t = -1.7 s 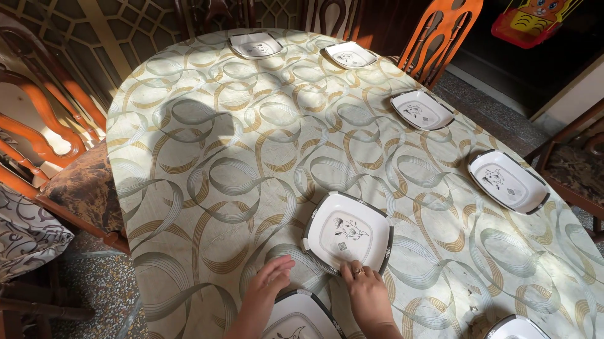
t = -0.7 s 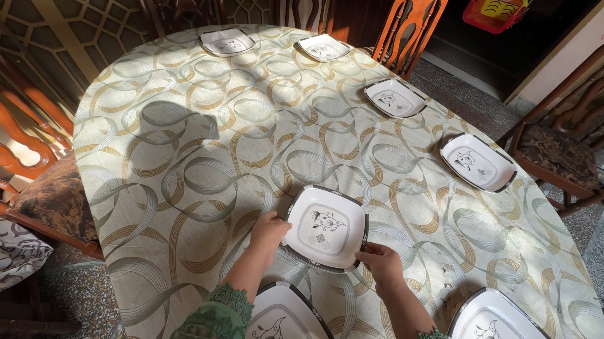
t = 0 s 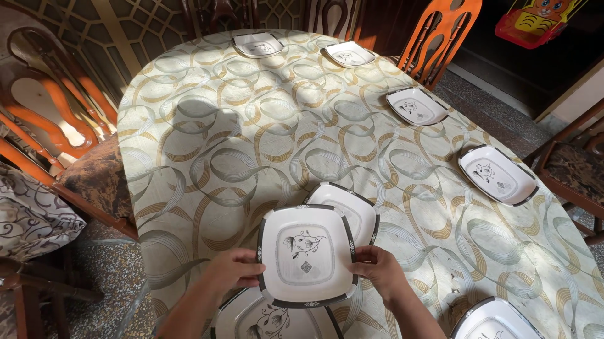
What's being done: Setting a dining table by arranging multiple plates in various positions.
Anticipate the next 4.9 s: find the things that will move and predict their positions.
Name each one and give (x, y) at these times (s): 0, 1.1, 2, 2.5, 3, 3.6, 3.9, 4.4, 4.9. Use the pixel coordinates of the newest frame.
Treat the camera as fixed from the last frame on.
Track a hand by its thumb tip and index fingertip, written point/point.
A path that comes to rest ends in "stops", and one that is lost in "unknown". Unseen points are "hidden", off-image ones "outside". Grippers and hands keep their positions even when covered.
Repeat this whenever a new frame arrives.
small white square floral plate with black rim: (306, 254) (274, 334) (276, 337) (284, 318) stops
small white square floral plate with black rim: (347, 209) (347, 209) (347, 209) (336, 221) (336, 221) (332, 225) (338, 229) (411, 269) outside
left hand: (262, 265)/(261, 261) outside (236, 335)/outside (261, 259)/(257, 250) (295, 231)/(283, 215) (301, 230)/(299, 214) (304, 231)/(305, 219) (374, 257)/(376, 243) (453, 325)/(452, 306)
right hand: (351, 267)/(353, 254) (324, 325)/(322, 303) (327, 307)/(327, 294) (357, 256)/(362, 247) (362, 247)/(371, 233) (365, 251)/(372, 242) (371, 259)/(375, 252) (449, 322)/(454, 307) outside

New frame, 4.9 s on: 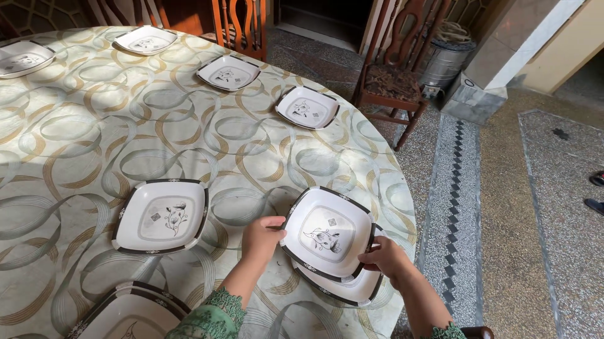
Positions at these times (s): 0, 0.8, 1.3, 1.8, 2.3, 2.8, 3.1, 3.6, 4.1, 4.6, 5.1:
small white square floral plate with black rim: (327, 233) (341, 245) (337, 248) (341, 233) stops
small white square floral plate with black rim: (163, 217) (163, 217) (163, 217) (163, 217) (163, 217) (154, 205) (157, 207) (194, 202) (216, 207) (211, 210) (242, 199)
left hand: (286, 233)/(283, 220) (306, 245)/(306, 233) (301, 247)/(304, 238) (259, 248)/(260, 240) (133, 243)/(133, 233) (110, 227)/(101, 221) (108, 225)/(104, 219) (150, 221)/(145, 220) (174, 229)/(175, 224) (170, 228)/(165, 219) (198, 202)/(190, 198)
right hand: (359, 256)/(363, 247) (375, 267)/(380, 255) (372, 271)/(382, 254) (340, 241)/(343, 230) (235, 216)/(236, 217) (191, 209)/(200, 205) (187, 210)/(202, 198) (228, 201)/(237, 191) (251, 206)/(257, 199) (247, 204)/(254, 193) (285, 194)/(284, 182)

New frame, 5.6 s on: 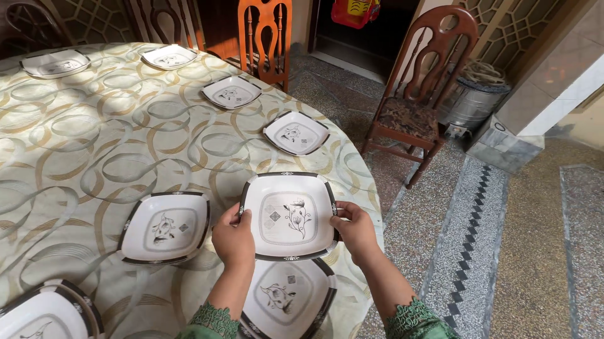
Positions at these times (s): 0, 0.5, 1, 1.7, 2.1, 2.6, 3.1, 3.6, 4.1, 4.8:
small white square floral plate with black rim: (288, 216) (350, 209) (361, 185) (356, 137) (329, 121) (296, 118) (272, 126) (267, 142) (272, 138) (274, 132)
left hand: (248, 212)/(241, 206) (325, 203)/(319, 196) (333, 174)/(331, 170) (337, 126)/(334, 124) (314, 120)/(310, 121) (290, 128)/(286, 128) (277, 140)/(275, 144) (287, 159)/(285, 167) (294, 145)/(291, 152) (294, 138)/(290, 145)
right hand: (331, 220)/(332, 206) (405, 212)/(403, 198) (412, 185)/(411, 175) (391, 124)/(387, 119) (358, 100)/(351, 97) (315, 91)/(305, 88) (278, 98)/(267, 97) (261, 112)/(250, 115) (261, 118)/(250, 120) (260, 117)/(251, 118)

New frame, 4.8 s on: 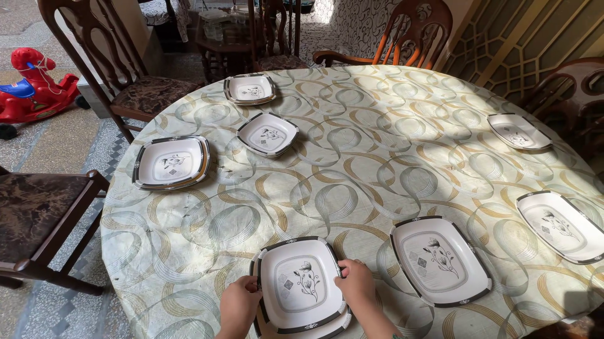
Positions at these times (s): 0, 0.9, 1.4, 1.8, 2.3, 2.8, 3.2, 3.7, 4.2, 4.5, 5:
small white square floral plate with black rim: (300, 284) (298, 276) (299, 282) (301, 265) stops
small white square floral plate with black rim: (268, 134) (268, 134) (268, 134) (268, 134) (268, 134) (268, 134) (272, 148) (276, 160) (286, 188) (290, 194) (295, 193)
left hand: (260, 294)/(256, 281) (258, 283)/(253, 271) (247, 260)/(249, 256) (241, 211)/(243, 207) (243, 189)/(239, 185) (253, 166)/(240, 162) (257, 161)/(239, 157) (265, 179)/(238, 171) (271, 207)/(253, 204) (257, 202)/(253, 192) (264, 206)/(259, 195)
right hand: (336, 281)/(340, 264) (333, 280)/(337, 260) (339, 267)/(342, 260) (322, 233)/(324, 227) (309, 195)/(310, 191) (295, 175)/(300, 166) (287, 163)/(291, 160) (291, 180)/(296, 174) (306, 208)/(309, 203) (312, 207)/(325, 194) (324, 213)/(333, 203)

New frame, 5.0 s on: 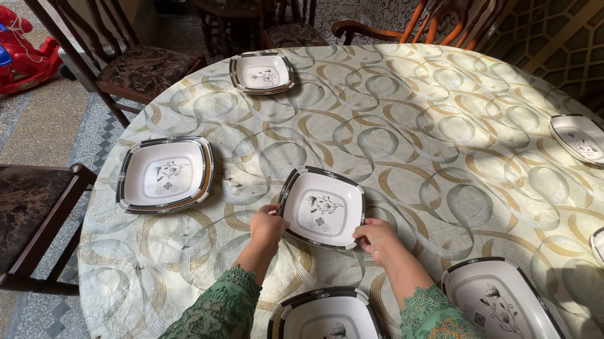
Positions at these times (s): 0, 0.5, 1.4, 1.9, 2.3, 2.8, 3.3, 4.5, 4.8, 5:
small white square floral plate with black rim: (322, 207) (392, 230) (528, 302) (494, 278) (475, 265) (469, 269) (464, 264) (435, 264) stops
left hand: (286, 225)/(279, 208) (352, 247)/(343, 232) (478, 318)/(464, 307) (461, 297)/(449, 288) (448, 283)/(436, 273) (457, 293)/(440, 285) (454, 290)/(442, 281) (397, 256)/(385, 249) (363, 227)/(350, 220) (347, 212)/(335, 206)
right hand: (355, 235)/(364, 221) (425, 254)/(428, 235) (566, 324)/(560, 294) (534, 299)/(528, 274) (510, 283)/(505, 260) (507, 281)/(505, 261) (504, 278)/(503, 260) (465, 227)/(464, 217) (433, 208)/(431, 198) (417, 197)/(414, 188)

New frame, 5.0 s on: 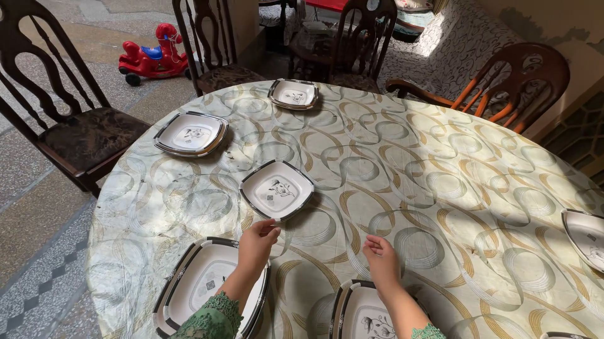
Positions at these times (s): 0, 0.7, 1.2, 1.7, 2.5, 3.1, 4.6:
small white square floral plate with black rim: (277, 190) (275, 198) (277, 202) (295, 216) (394, 268) outside outside
left hand: (277, 229)/(274, 222) (244, 202)/(235, 189) (252, 205)/(239, 197) (263, 227)/(251, 215) (353, 267)/(342, 251) outside/(481, 326) outside
right hand: (363, 245)/(366, 237) (298, 215)/(311, 208) (302, 219)/(312, 215) (324, 232)/(330, 228) (426, 299)/(433, 289) outside outside

